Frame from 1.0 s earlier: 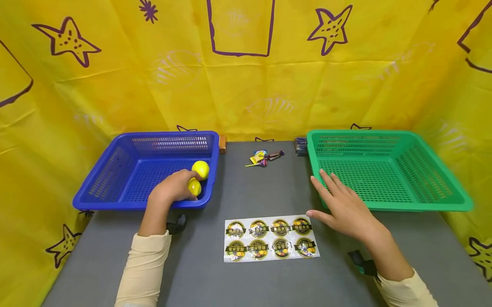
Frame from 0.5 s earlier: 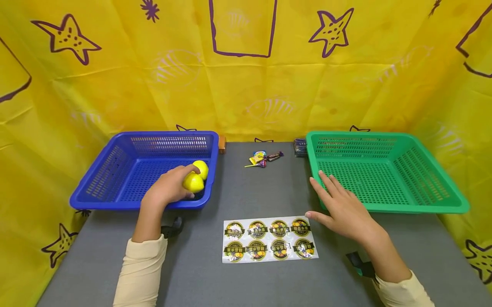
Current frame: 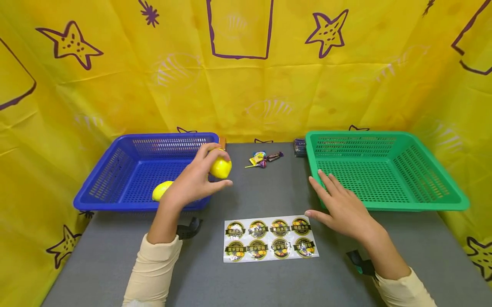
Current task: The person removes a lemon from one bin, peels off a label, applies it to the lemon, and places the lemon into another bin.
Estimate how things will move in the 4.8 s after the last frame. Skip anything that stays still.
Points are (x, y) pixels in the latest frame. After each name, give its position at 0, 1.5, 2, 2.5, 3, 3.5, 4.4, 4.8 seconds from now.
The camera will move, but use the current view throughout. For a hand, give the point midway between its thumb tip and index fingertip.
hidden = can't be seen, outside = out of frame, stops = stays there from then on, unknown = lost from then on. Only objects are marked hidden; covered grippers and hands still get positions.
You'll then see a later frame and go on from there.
yellow lemon: (220, 167) (262, 189) (266, 190) (279, 191) (279, 191) (279, 191) (272, 194) (271, 193)
round black and gold sticker: (235, 230) (235, 230) (235, 230) (244, 223) (244, 221) (246, 220) (272, 189) (272, 189)
left hand: (225, 173) (264, 197) (267, 194) (241, 222) (239, 224) (242, 216) (264, 182) (265, 184)
right hand: (308, 196) (283, 240) (286, 239) (287, 238) (287, 239) (286, 239) (269, 192) (268, 193)

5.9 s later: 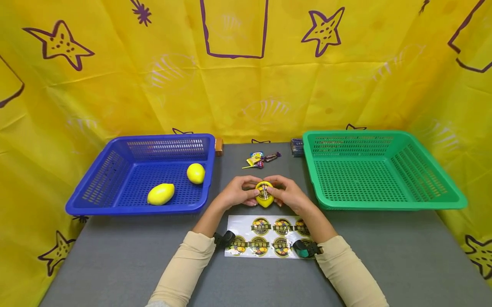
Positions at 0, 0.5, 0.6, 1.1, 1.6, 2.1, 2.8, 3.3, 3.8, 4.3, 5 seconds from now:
yellow lemon: (264, 194) (265, 195) (267, 195) (269, 185) (299, 172) (322, 162) stops
yellow lemon: (195, 173) (195, 173) (195, 173) (195, 173) (195, 173) (195, 173) (195, 173) (198, 173) (194, 176) (242, 177) (267, 193)
round black and gold sticker: (264, 191) (265, 191) (267, 193) (271, 184) hidden hidden hidden (327, 159) stops
left hand: (259, 188) (257, 191) (257, 190) (240, 185) (210, 179) (210, 179) (188, 173) (196, 175) (196, 174) (247, 176) (270, 194)

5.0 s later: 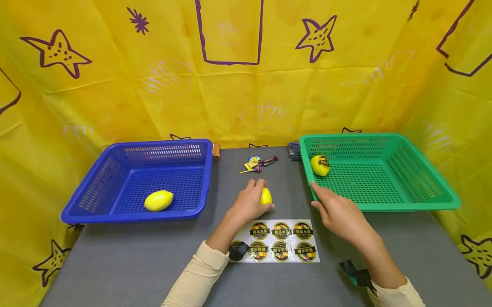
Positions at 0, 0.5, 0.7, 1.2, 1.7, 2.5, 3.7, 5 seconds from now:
round black and gold sticker: (259, 231) (259, 231) (259, 231) (259, 231) (260, 230) (260, 230) (262, 228) (264, 194)
left hand: (268, 197) (259, 199) (251, 216) (255, 232) (255, 233) (259, 232) (260, 232) (264, 189)
right hand: (311, 194) (311, 194) (311, 194) (305, 196) (285, 239) (283, 242) unknown

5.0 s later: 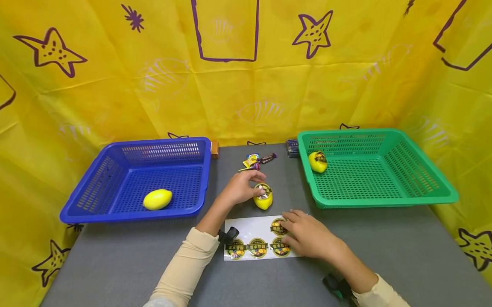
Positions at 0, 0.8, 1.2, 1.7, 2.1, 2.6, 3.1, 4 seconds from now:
yellow lemon: (263, 197) (264, 198) (263, 198) (263, 195) (269, 192) (332, 141) (335, 159) (335, 159)
round black and gold sticker: (263, 192) (264, 193) (262, 193) (262, 192) (270, 190) (334, 138) (332, 154) (336, 154)
left hand: (263, 186) (262, 190) (257, 190) (253, 189) (220, 182) (205, 181) (204, 181) (201, 179)
right hand: (279, 230) (259, 189) (263, 189) (255, 194) (264, 193) (328, 145) (332, 158) (320, 168)

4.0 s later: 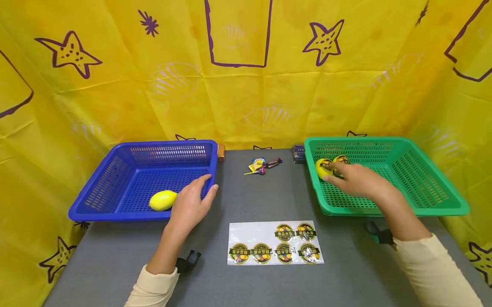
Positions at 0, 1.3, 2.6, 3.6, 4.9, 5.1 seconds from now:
yellow lemon: (164, 200) (159, 199) (267, 192) (277, 190) stops
round black and gold sticker: (284, 233) (284, 233) (284, 233) (286, 232) (265, 195) (263, 191)
left hand: (208, 181) (158, 199) (269, 193) (280, 229) (263, 194) (260, 186)
right hand: (327, 174) (314, 191) (314, 192) (302, 246) (283, 219) (276, 198)

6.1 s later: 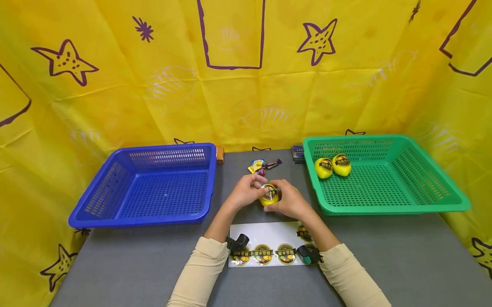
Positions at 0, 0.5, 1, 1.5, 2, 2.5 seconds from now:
yellow lemon: (270, 196) (270, 196) (270, 198) (268, 199) (268, 198) (277, 189)
round black and gold sticker: (270, 193) (270, 191) (270, 193) (268, 197) (269, 194) (280, 187)
left hand: (265, 188) (264, 188) (265, 192) (262, 195) (262, 192) (254, 195)
right hand: (264, 196) (264, 196) (268, 189) (269, 192) (264, 193) (272, 188)

